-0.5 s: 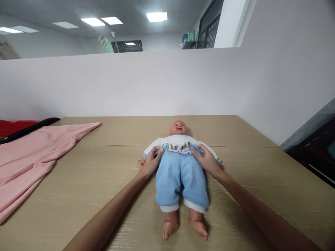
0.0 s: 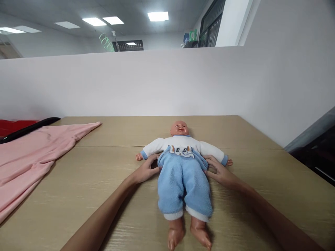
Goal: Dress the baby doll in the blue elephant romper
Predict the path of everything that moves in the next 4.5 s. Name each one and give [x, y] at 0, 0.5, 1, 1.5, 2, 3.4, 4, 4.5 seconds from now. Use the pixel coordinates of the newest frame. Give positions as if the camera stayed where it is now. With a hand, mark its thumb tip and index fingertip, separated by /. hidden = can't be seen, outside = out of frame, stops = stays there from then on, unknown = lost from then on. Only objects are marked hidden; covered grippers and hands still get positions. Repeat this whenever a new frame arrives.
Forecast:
baby doll in white outfit: [182, 160] [181, 161] [181, 161] [183, 168] [184, 169] [183, 168] [181, 169] [180, 169]
blue elephant romper: [184, 176] [182, 175] [180, 176] [184, 184] [184, 183] [183, 182] [180, 185] [180, 184]
left hand: [163, 167]/[163, 162] [162, 157]/[164, 155] [163, 160]/[167, 160] [161, 159]/[167, 157] [166, 154]/[165, 158] [157, 159]/[157, 156] [150, 150]/[152, 150] [156, 144]/[156, 146]
right hand: [203, 171]/[199, 166] [203, 160]/[198, 154] [204, 162]/[196, 159] [207, 163]/[199, 156] [198, 156]/[197, 155] [165, 143]/[155, 139] [166, 149]/[158, 148] [167, 152]/[169, 150]

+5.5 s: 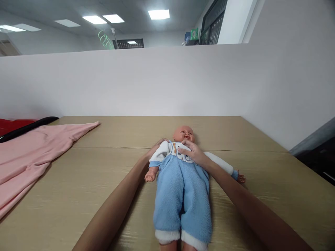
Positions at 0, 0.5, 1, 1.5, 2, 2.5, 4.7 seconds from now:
right hand: [178, 149]/[181, 148] [180, 147]/[184, 147] [191, 150]/[194, 152] [218, 171]/[218, 158] [232, 170]/[234, 157] [204, 160]/[203, 149] [206, 156]/[202, 154]

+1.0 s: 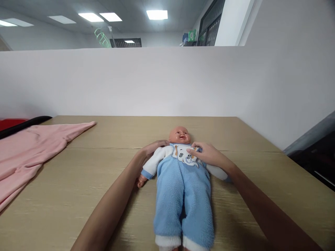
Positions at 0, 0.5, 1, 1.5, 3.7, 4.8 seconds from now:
left hand: [170, 141]/[168, 144] [181, 148]/[182, 145] [203, 157]/[203, 155] [201, 158]/[201, 153] [194, 149]/[194, 145] [196, 149]/[195, 145]
right hand: [189, 150]/[192, 153] [216, 171]/[215, 159] [229, 170]/[231, 158] [202, 161]/[201, 150] [204, 157]/[200, 155] [204, 173]/[209, 181]

